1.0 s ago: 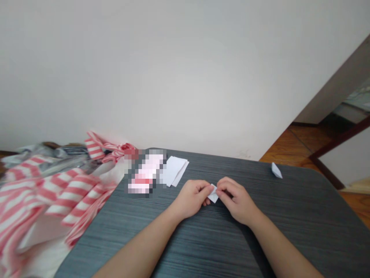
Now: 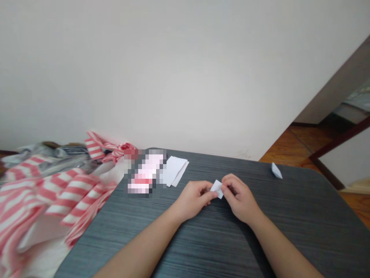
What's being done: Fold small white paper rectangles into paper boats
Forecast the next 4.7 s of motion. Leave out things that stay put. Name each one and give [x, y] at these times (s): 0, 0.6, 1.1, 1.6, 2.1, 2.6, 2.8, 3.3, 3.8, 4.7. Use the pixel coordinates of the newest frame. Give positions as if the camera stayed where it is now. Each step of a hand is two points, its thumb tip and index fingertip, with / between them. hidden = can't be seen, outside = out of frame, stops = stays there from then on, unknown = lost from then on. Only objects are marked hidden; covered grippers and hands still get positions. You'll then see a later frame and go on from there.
left hand: [218, 194]/[217, 199] [216, 189]/[217, 200] [215, 189]/[217, 200] [214, 189]/[215, 200] [212, 183]/[214, 195] [215, 189]/[213, 197] [216, 191]/[214, 200] [215, 191]/[212, 201] [213, 187]/[210, 196] [212, 186]/[209, 195]
right hand: [223, 187]/[224, 193] [221, 188]/[222, 190] [222, 187]/[221, 194] [221, 188]/[221, 196] [223, 187]/[225, 199] [221, 189]/[223, 199] [219, 191]/[222, 201] [219, 192]/[222, 200] [221, 190]/[225, 198] [222, 189]/[226, 198]

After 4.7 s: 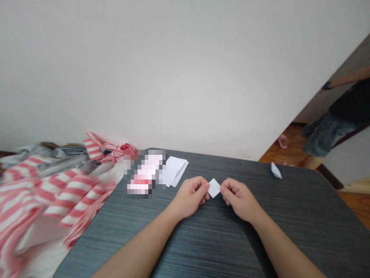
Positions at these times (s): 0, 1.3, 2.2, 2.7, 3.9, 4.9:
left hand: [211, 185]/[208, 195] [212, 184]/[213, 196] [214, 188]/[210, 200] [212, 186]/[208, 196] [214, 189]/[213, 201] [214, 187]/[212, 201]
right hand: [221, 189]/[225, 197] [221, 187]/[217, 189] [217, 191]/[212, 186] [216, 196]/[213, 194] [218, 190]/[217, 193] [218, 190]/[220, 199]

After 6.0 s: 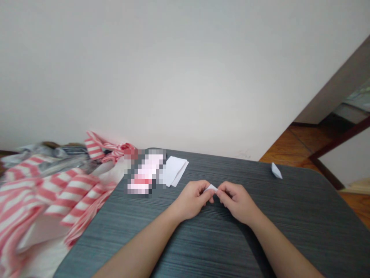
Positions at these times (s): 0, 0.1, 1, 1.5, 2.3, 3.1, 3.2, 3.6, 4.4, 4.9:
small folded white paper boat: [212, 188] [212, 188] [217, 184] [217, 185] [217, 186] [214, 193] [214, 193] [216, 196] [216, 193] [216, 192]
left hand: [214, 190]/[212, 201] [213, 190]/[212, 201] [212, 185]/[211, 195] [213, 186]/[211, 195] [212, 187]/[209, 196] [213, 189]/[211, 196] [214, 188]/[211, 196] [215, 192]/[213, 202] [215, 190]/[217, 197] [216, 190]/[219, 192]
right hand: [218, 192]/[220, 201] [218, 192]/[219, 200] [223, 187]/[225, 196] [222, 187]/[225, 196] [222, 188]/[226, 196] [219, 194]/[222, 202] [220, 194]/[222, 202] [220, 190]/[222, 198] [216, 195]/[215, 190] [217, 192]/[214, 188]

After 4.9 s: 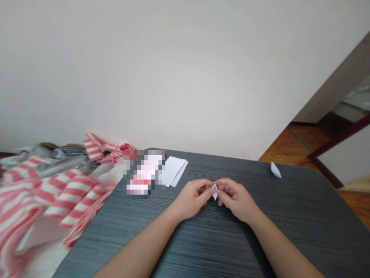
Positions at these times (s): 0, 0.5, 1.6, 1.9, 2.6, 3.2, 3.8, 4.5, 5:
left hand: [216, 190]/[218, 192] [212, 187]/[217, 187] [215, 192]/[212, 197] [214, 191]/[211, 199] [213, 194]/[211, 203] [214, 193]/[211, 202] [214, 191]/[213, 199] [214, 189]/[213, 196] [212, 187]/[211, 194]
right hand: [217, 192]/[213, 188] [218, 190]/[213, 188] [216, 190]/[215, 194] [216, 191]/[218, 198] stops

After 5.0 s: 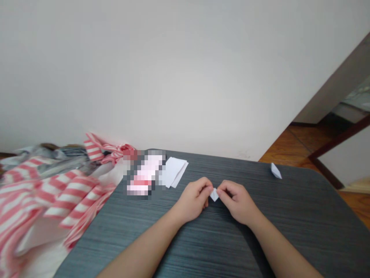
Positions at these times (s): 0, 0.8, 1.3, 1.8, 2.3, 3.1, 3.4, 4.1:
small folded white paper boat: [214, 195] [215, 188] [216, 185] [216, 186] [217, 188] stops
left hand: [213, 188]/[212, 195] [208, 182]/[210, 187] [208, 179]/[206, 183] [213, 187]/[214, 190] [213, 187]/[212, 194] [215, 192]/[214, 198] stops
right hand: [218, 191]/[220, 200] [220, 188]/[220, 193] [225, 184]/[224, 187] [223, 187]/[223, 191] [217, 194]/[216, 193] [217, 193]/[219, 200] stops

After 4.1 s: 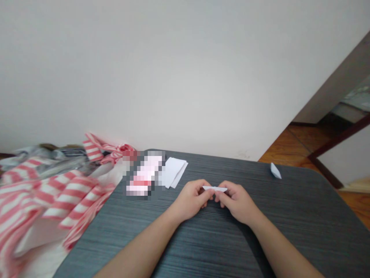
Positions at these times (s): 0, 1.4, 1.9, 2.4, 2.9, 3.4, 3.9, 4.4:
left hand: [215, 191]/[213, 197] [211, 186]/[208, 194] [209, 183]/[207, 194] [213, 189]/[211, 196] [213, 190]/[211, 200] [213, 191]/[211, 200] [216, 195]/[218, 196] [215, 194]/[217, 200]
right hand: [216, 194]/[217, 199] [221, 187]/[220, 196] [223, 185]/[222, 193] [223, 183]/[224, 192] [217, 193]/[217, 198] [216, 193]/[218, 200] [220, 186]/[223, 196] [216, 190]/[219, 192]

